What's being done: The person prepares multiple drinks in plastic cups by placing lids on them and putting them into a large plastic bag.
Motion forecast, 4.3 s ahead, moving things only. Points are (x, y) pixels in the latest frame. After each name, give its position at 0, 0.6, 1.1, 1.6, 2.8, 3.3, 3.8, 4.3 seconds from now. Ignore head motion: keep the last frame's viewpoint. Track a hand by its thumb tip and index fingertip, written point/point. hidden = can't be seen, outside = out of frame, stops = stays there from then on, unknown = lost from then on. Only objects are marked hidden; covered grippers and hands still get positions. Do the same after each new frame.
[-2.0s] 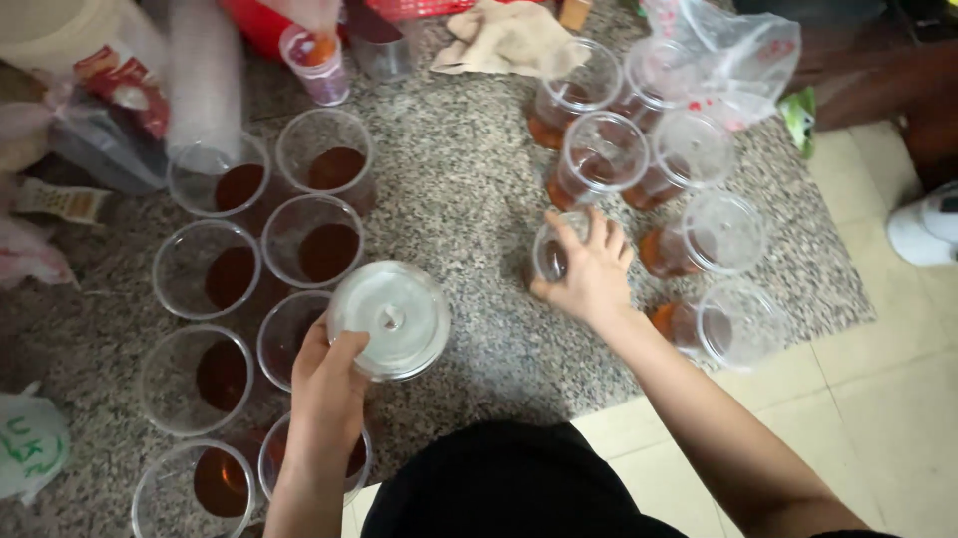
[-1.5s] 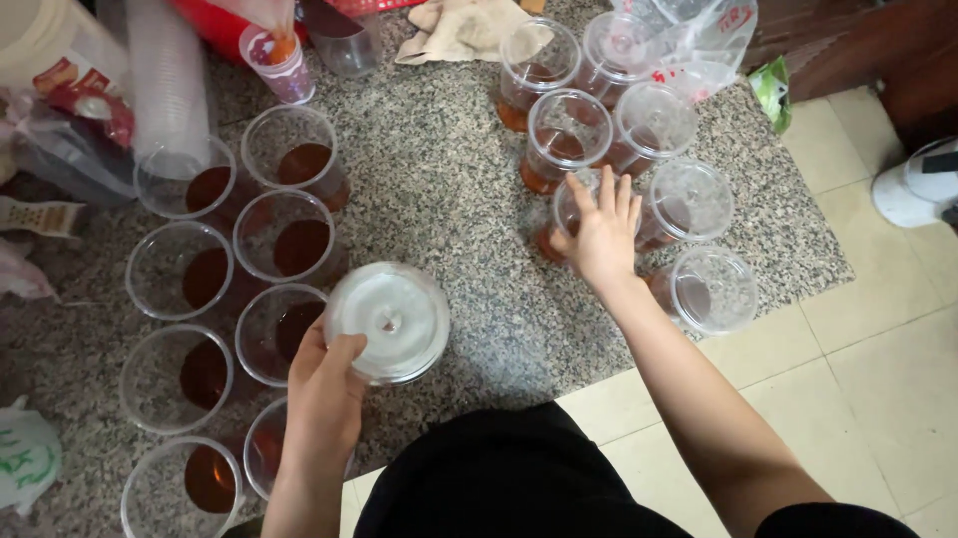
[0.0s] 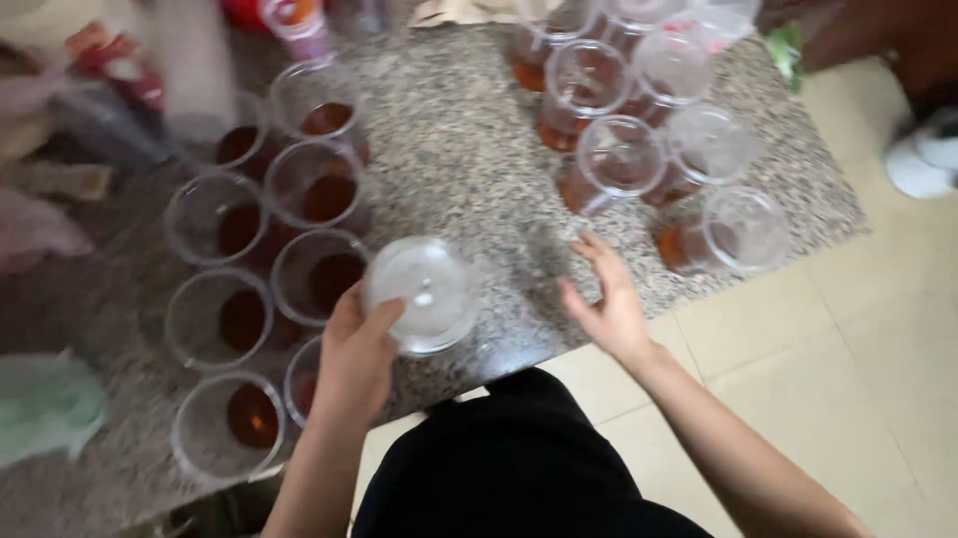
stack of clear plastic lids: (421, 294) (390, 353) (367, 382) (243, 449) (204, 443) (251, 418) (320, 383) (441, 323)
clear plastic cup of tea: (307, 381) (307, 381) (338, 381) (366, 381) (332, 408) (350, 392) (511, 326) (647, 237)
clear plastic lid: hidden hidden (442, 377) (356, 397) (317, 419) (338, 402) (521, 321) (664, 230)
left hand: (401, 302)/(382, 277) (384, 379)/(363, 324) (345, 403)/(312, 369) (211, 474)/(214, 458) (168, 464)/(181, 441) (208, 436)/(227, 408) (274, 404)/(296, 364) (405, 334)/(424, 311)
right hand: (563, 289)/(569, 244) (385, 412)/(403, 281) (444, 380)/(447, 292) (365, 418)/(358, 318) (328, 416)/(325, 351) (347, 410)/(336, 340) (499, 335)/(529, 269) (613, 247)/(661, 190)

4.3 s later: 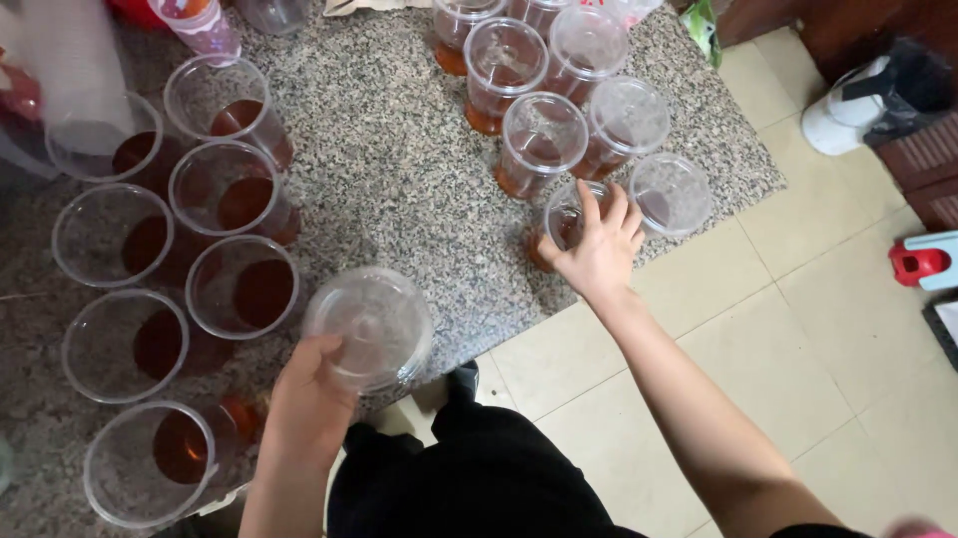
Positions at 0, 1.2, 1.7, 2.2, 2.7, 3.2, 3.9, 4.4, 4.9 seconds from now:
stack of clear plastic lids: (368, 329) (233, 339) (160, 358) (143, 364) (73, 355) (80, 354) (87, 349) (157, 318) (230, 295)
clear plastic cup of tea: (570, 226) (591, 236) stops
clear plastic cup of tea: (249, 288) (249, 288) (249, 288) (249, 288) (249, 293) (259, 285) (255, 283) (343, 253) (392, 92)
clear plastic lid: hidden hidden (214, 341) (212, 310) (242, 290) (254, 283) (254, 281) (344, 248) (395, 87)
left hand: (328, 343)/(350, 318) (185, 357)/(213, 304) (124, 391)/(167, 309) (100, 385)/(95, 332) outside (6, 383)/(15, 339) (12, 378)/(22, 336) (79, 352)/(97, 312) (171, 321)/(177, 284)
right hand: (543, 239)/(583, 179) (240, 396)/(243, 266) (188, 397)/(218, 274) (162, 355)/(225, 254) (205, 341)/(215, 246) (207, 321)/(217, 254) (215, 323)/(213, 253) (315, 293)/(333, 207) (363, 120)/(385, 51)

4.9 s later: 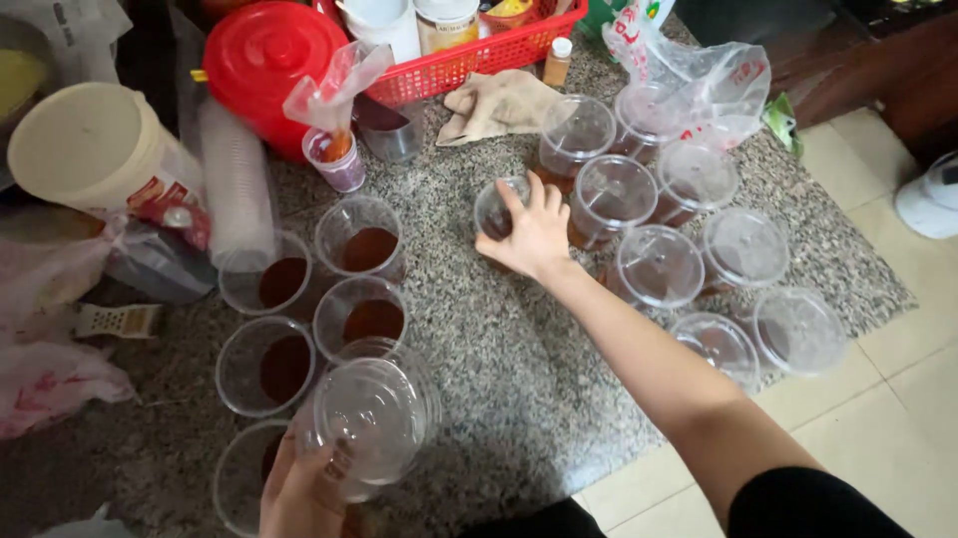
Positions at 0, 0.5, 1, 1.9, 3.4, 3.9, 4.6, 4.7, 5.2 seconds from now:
stack of clear plastic lids: (370, 418) (392, 394) (369, 397) (290, 439) (273, 450) (272, 460) (332, 449) (345, 443) (348, 440)
clear plastic cup of tea: (507, 214) (493, 156) stops
clear plastic cup of tea: (364, 323) (364, 323) (364, 323) (364, 323) (380, 318) (426, 305) (527, 220) stops
clear plastic lid: (510, 209) (496, 149) stops
clear plastic lid: hidden hidden hidden (369, 311) (380, 314) (435, 292) (535, 208) stops
left hand: (325, 451)/(321, 408) (348, 425)/(338, 386) (347, 421)/(311, 394) (256, 455)/(233, 441) (241, 463)/(235, 448) (241, 474)/(234, 458) (284, 478)/(298, 456) (299, 468)/(311, 453) (317, 450)/(330, 439)
right hand: (480, 240)/(502, 179) (466, 181)/(487, 122) (397, 413)/(369, 306) (350, 363)/(361, 266) (366, 365)/(340, 298) (420, 343)/(408, 265) (507, 245)/(518, 183) (492, 252)/(509, 194) (355, 521)/(328, 387)

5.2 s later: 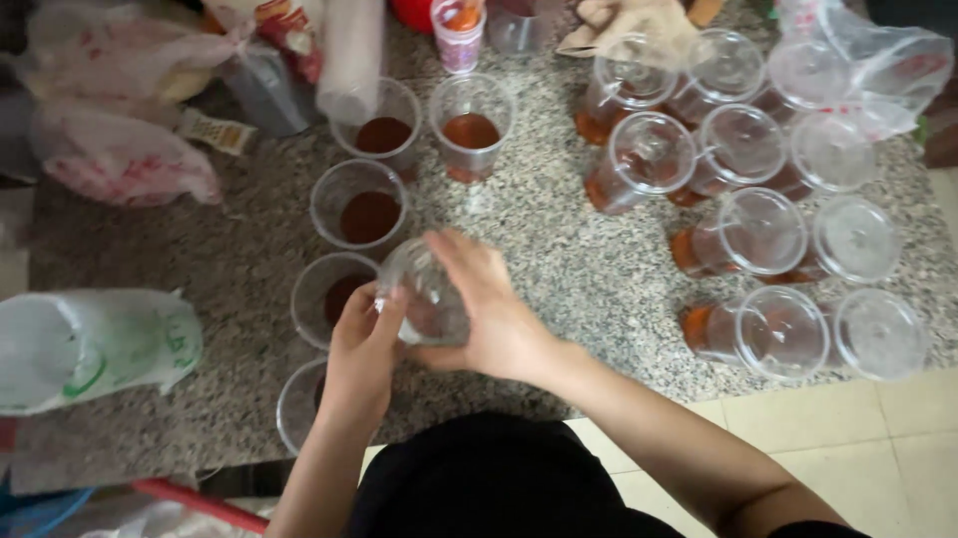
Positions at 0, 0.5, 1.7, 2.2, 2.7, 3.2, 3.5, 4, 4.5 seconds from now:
stack of clear plastic lids: (424, 291) (402, 300) (340, 298) (344, 299) (421, 294) (442, 302) (453, 300) (423, 310) (287, 325)
clear plastic cup of tea: (472, 123) (472, 123) (464, 118) (475, 130) (632, 250) (663, 243) (664, 258) stops
clear plastic lid: hidden (471, 186) (466, 104) (479, 119) (642, 242) (677, 236) (676, 256) stops
left hand: (392, 291)/(399, 290) (355, 294)/(366, 295) (287, 306)/(306, 303) (290, 305)/(308, 301) (366, 286)/(378, 285) (391, 291)/(405, 295) (414, 285)/(410, 300) (377, 289)/(371, 285) (250, 306)/(245, 299)
right hand: (416, 359)/(429, 231) (444, 215)/(490, 129) (437, 120)/(447, 73) (451, 160)/(463, 88) (596, 269)/(631, 203) (625, 251)/(672, 199) (583, 253)/(624, 212) (417, 349)/(450, 239) (367, 321)/(406, 242)

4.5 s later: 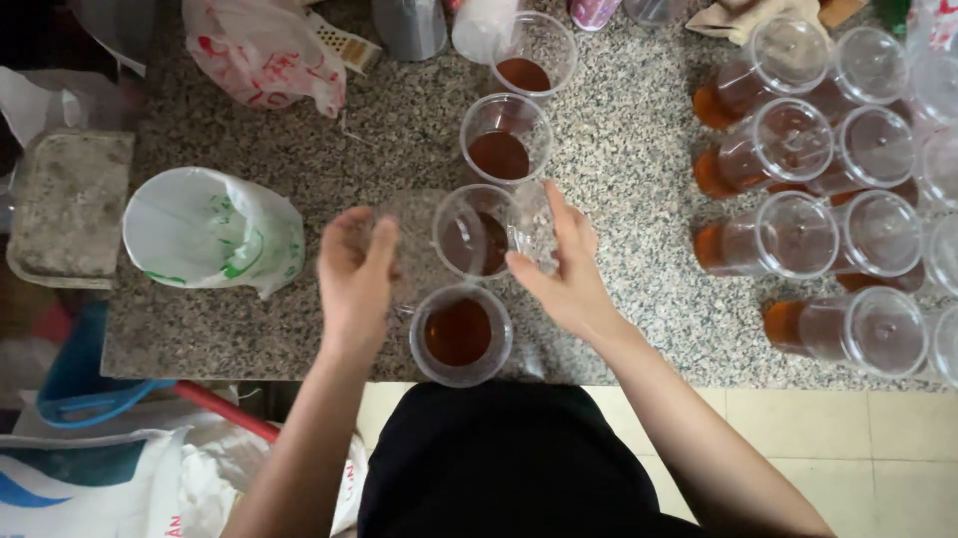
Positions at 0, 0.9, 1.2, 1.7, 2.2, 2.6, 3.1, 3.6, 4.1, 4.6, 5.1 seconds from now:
stack of clear plastic lids: (413, 247) (319, 287) (333, 305) (365, 330) (543, 317) (673, 331) (684, 322) (596, 320) (452, 219) (442, 200) (443, 197)
clear plastic cup of tea: (460, 335) (431, 342) (426, 344) (428, 348) (652, 343) (763, 307) (787, 314) stops
clear plastic cup of tea: (477, 233) (477, 233) (477, 233) (477, 233) (477, 233) (477, 233) (477, 233) (477, 233) (460, 226) (455, 221) (453, 221)
clear plastic lid: (533, 229) (427, 342) (422, 344) (427, 348) (660, 342) (778, 305) (805, 315) stops
left hand: (387, 221)/(371, 216) (308, 261)/(326, 258) (324, 276)/(335, 284) (349, 309)/(360, 322) (460, 292)/(468, 285) (563, 301)/(568, 293) (568, 293)/(561, 282) (519, 279)/(493, 248) (401, 225)/(416, 229) (407, 218)/(423, 234) (419, 215)/(431, 241)
right hand: (505, 249)/(544, 177) (389, 380)/(412, 301) (389, 379)/(407, 304) (391, 394)/(411, 307) (610, 368)/(664, 299) (717, 313)/(780, 271) (730, 314)/(772, 273) (527, 350)/(551, 246) (413, 249)/(446, 175) (419, 230)/(438, 177) (422, 238)/(434, 181)

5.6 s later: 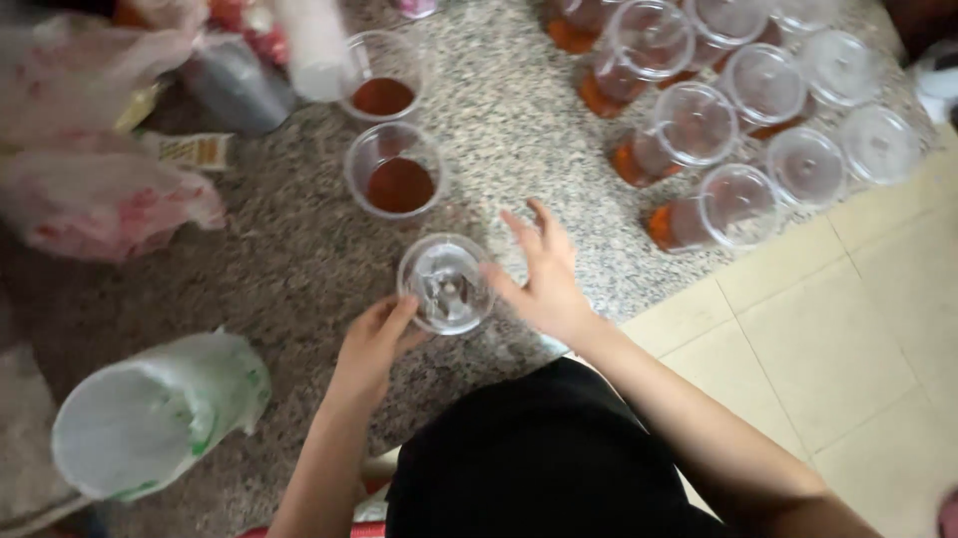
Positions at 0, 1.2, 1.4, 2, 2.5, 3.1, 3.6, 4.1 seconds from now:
stack of clear plastic lids: (446, 282) (672, 241) stops
clear plastic cup of tea: (446, 287) (657, 245) stops
translucent plastic bag with red print: (112, 202) (112, 202) (112, 202) (112, 202) (112, 202) (112, 202) (155, 200) (308, 279)
left hand: (424, 287)/(416, 296) (544, 261)/(521, 248) (346, 327)/(344, 313) (274, 333)/(327, 341) (247, 311)/(278, 287) (274, 188)/(275, 175) (145, 202)/(131, 204) (275, 266)/(246, 257)
right hand: (481, 274)/(501, 212) (644, 170)/(643, 144) (531, 247)/(515, 236) (269, 518)/(243, 477) (417, 272)/(433, 281) (524, 258)/(511, 240) (557, 280)/(544, 262) (433, 297)/(418, 287)

